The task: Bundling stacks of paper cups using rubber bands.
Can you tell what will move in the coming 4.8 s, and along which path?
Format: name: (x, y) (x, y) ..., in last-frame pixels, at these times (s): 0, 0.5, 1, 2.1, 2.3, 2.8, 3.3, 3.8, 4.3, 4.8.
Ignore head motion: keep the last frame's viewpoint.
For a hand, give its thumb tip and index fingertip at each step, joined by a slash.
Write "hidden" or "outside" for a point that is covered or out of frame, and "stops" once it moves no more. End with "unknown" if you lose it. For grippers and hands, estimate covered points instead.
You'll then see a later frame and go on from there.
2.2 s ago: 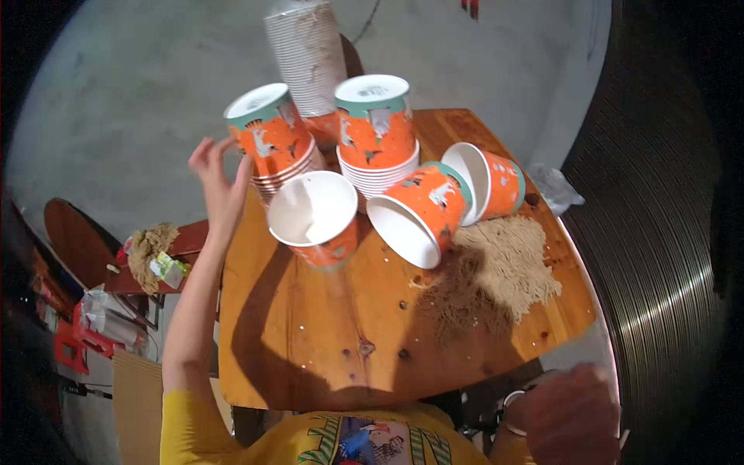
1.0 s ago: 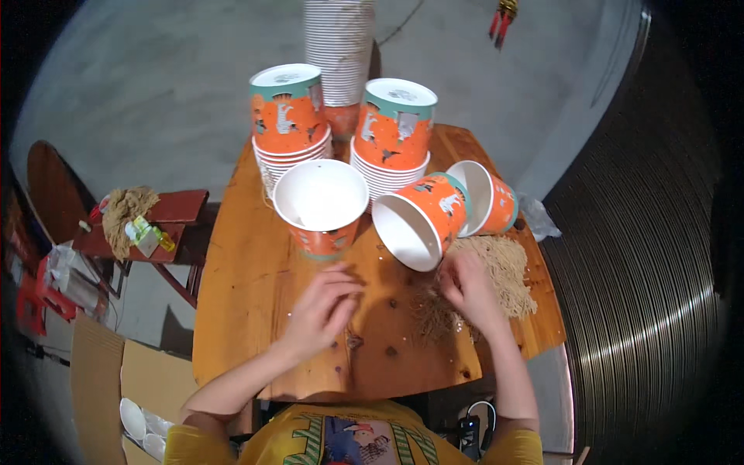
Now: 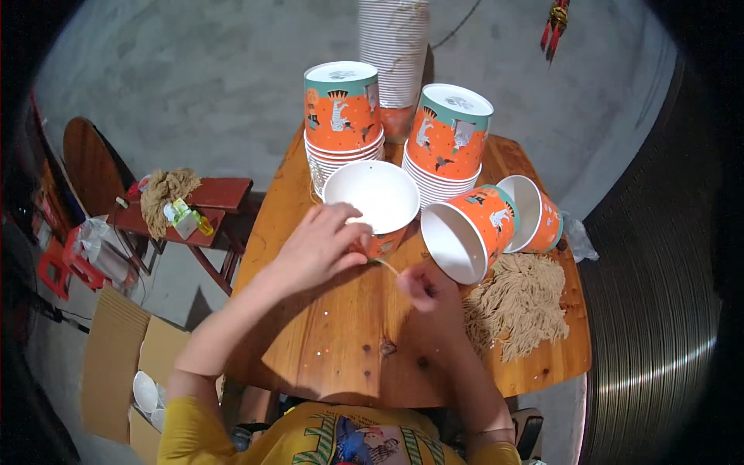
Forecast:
orange printed paper tub: (372, 206) (338, 247) (337, 256) (349, 258) (343, 265) (344, 264) (336, 267) (339, 266) stops
piece of tan twine: (392, 269) (405, 290) (404, 289) (406, 296) (403, 294) (405, 291) (397, 287) (407, 289) (409, 283) (411, 275)
left hand: (365, 252)/(366, 231) (354, 285)/(369, 260) (357, 299)/(378, 263) (391, 292)/(387, 290) (392, 296)/(387, 293) (393, 292)/(391, 288) (380, 271)/(380, 264) (405, 280)/(403, 278) (408, 285)/(406, 294) (405, 286)/(408, 296)
right hand: (399, 282)/(401, 285) (400, 288)/(404, 285) (398, 289)/(405, 284) (403, 296)/(407, 294) (405, 294)/(407, 293) (407, 292)/(410, 291) (407, 299)/(412, 294) (414, 274)/(404, 274) (424, 273)/(417, 268) (423, 277)/(421, 270)

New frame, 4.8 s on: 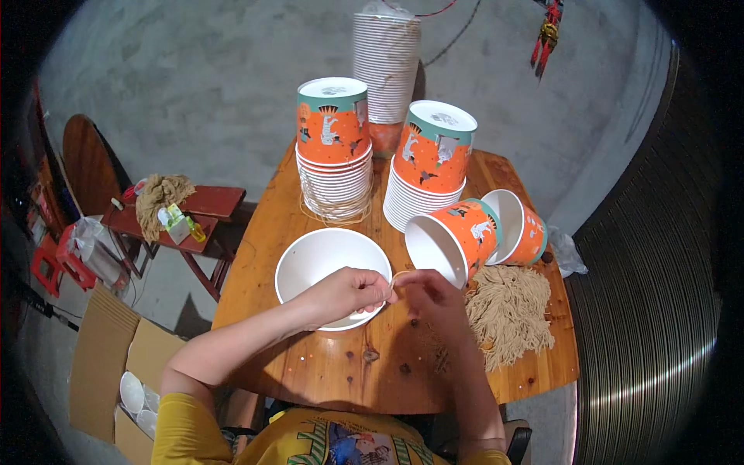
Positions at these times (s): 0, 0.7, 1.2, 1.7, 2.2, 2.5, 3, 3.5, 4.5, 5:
piece of tan twine: (394, 282) (385, 294) (390, 294) (399, 298) (393, 303) (391, 303) (390, 294) (390, 290) (396, 305) (396, 315)
left hand: (388, 293)/(391, 303) (386, 294)/(393, 295) (384, 299)/(391, 278) (383, 302)/(397, 283) (377, 302)/(376, 293) (378, 300)/(375, 293) (385, 300)/(386, 278) (388, 300)/(390, 275) (382, 297)/(388, 279) (380, 303)/(374, 288)
right hand: (406, 285)/(404, 279) (381, 308)/(388, 305) (393, 299)/(395, 291) (392, 304)/(396, 300) (389, 304)/(395, 300) (387, 307)/(395, 302) (397, 299)/(400, 299) (406, 307)/(403, 299) (395, 307)/(400, 299) (408, 322)/(413, 317)

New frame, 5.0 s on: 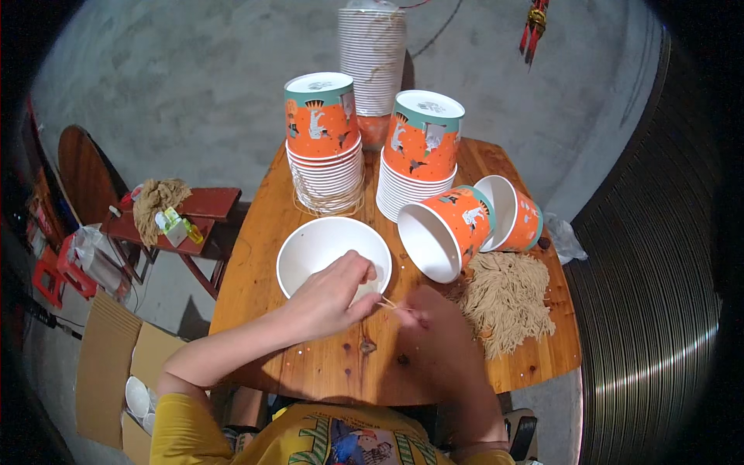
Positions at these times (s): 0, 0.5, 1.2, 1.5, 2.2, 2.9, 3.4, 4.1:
orange printed paper tub: (332, 260) (352, 270) (347, 269) (353, 275) (347, 273) (316, 263) (314, 263) (310, 257)
piece of tan twine: (389, 305) (363, 292) (356, 281) (348, 282) (343, 272) (375, 252) (365, 273) (349, 273)
left hand: (373, 293)/(366, 278) (345, 317)/(337, 309) (327, 306)/(323, 301) (317, 313)/(317, 304) (296, 310)/(304, 302) (266, 245)/(269, 243) (265, 243)/(268, 241) (346, 300)/(350, 274)
right hand: (402, 311)/(407, 307) (378, 288)/(375, 284) (362, 281)/(365, 275) (367, 277)/(371, 274) (359, 265)/(360, 263) (485, 275)/(477, 268) (475, 257)/(460, 261) (371, 294)/(372, 291)

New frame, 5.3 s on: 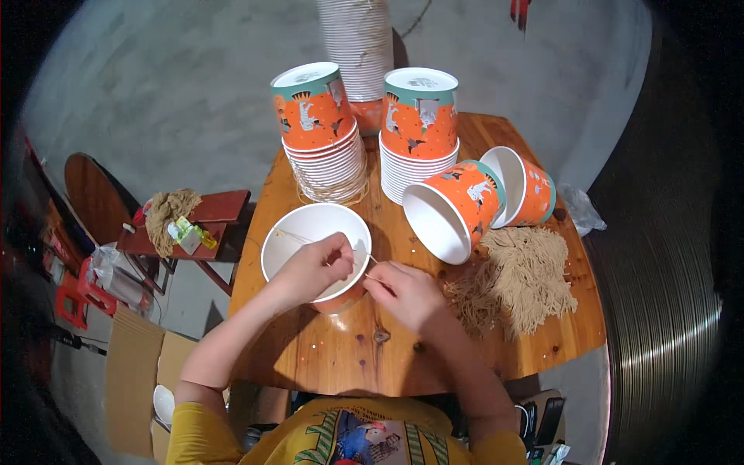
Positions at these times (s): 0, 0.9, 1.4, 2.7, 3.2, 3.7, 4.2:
orange printed paper tub: (319, 256) (329, 258) (328, 257) (332, 257) (337, 258) stops
piece of tan twine: (355, 258) (320, 247) (320, 245) (329, 243) (332, 245) stops
left hand: (347, 264)/(346, 264) (378, 264)/(379, 272) (379, 273)/(378, 223) (380, 267)/(383, 274) (383, 272)/(386, 270) (384, 274)/(387, 264) (382, 277)/(385, 255)
right hand: (374, 281)/(379, 279) (376, 268)/(374, 261) (379, 260)/(378, 250) (400, 260)/(393, 254) (397, 278)/(403, 272) (389, 287)/(398, 281) (393, 281)/(399, 275)

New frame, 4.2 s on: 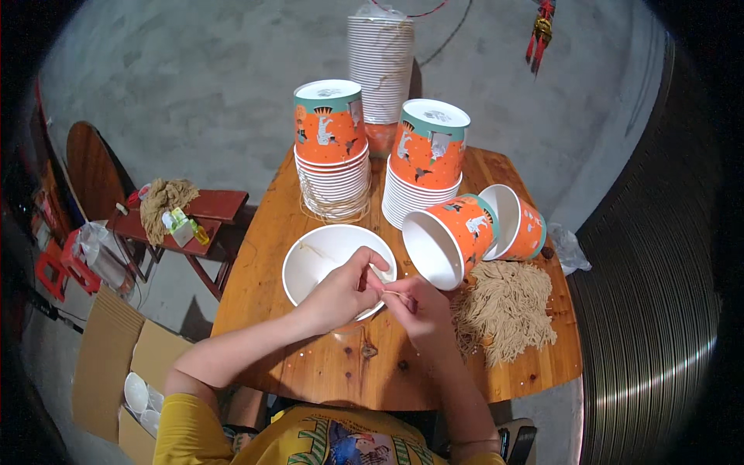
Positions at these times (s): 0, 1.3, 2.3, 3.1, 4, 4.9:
piece of tan twine: (334, 262) (333, 264) (334, 260) (332, 260) (342, 265) (355, 270)
left hand: (377, 295)/(382, 275) (375, 292)/(370, 286) (377, 293)/(375, 275) (377, 291)/(380, 272) (390, 294)/(394, 279) (390, 322)/(378, 306)
right hand: (387, 299)/(393, 294) (382, 297)/(391, 294) (390, 296)/(396, 292) (400, 301)/(399, 292) (402, 292)/(406, 290) (418, 288)/(419, 283)

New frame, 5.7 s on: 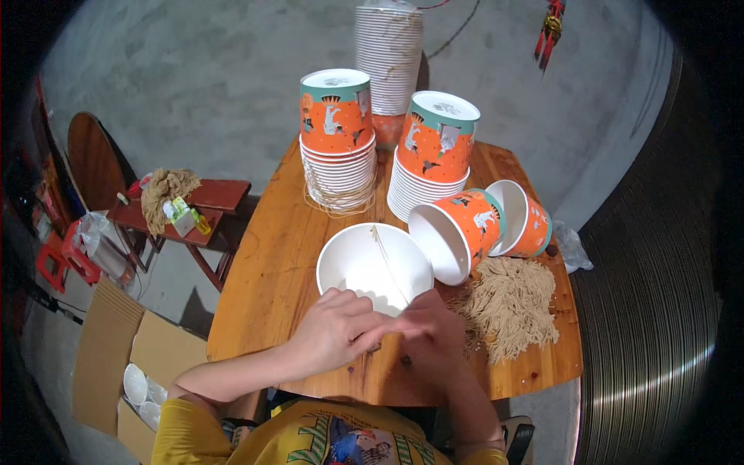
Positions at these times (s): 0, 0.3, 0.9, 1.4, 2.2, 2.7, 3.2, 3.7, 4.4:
orange printed paper tub: (374, 273) (363, 287) (363, 302) (368, 289) (346, 258) (348, 261) (361, 254) (384, 276) (378, 271)
piece of tan twine: (392, 273) (403, 270) (394, 269) (416, 264) (364, 344) (374, 339) (329, 317) (365, 281) (383, 281)
left hand: (381, 333)/(384, 324) (365, 352)/(371, 337) (396, 309)/(403, 289) (385, 307)/(404, 296) (289, 272)/(284, 232) (323, 288)/(283, 229) (299, 261)/(303, 238) (322, 276)/(326, 249) (320, 271)/(327, 253)
right hand: (402, 322)/(396, 322) (426, 332)/(425, 315) (407, 345)/(408, 329) (412, 343)/(409, 334) (405, 298)/(390, 291) (419, 287)/(401, 293) (379, 301)/(362, 256) (360, 253)/(355, 225) (343, 276)/(328, 249)

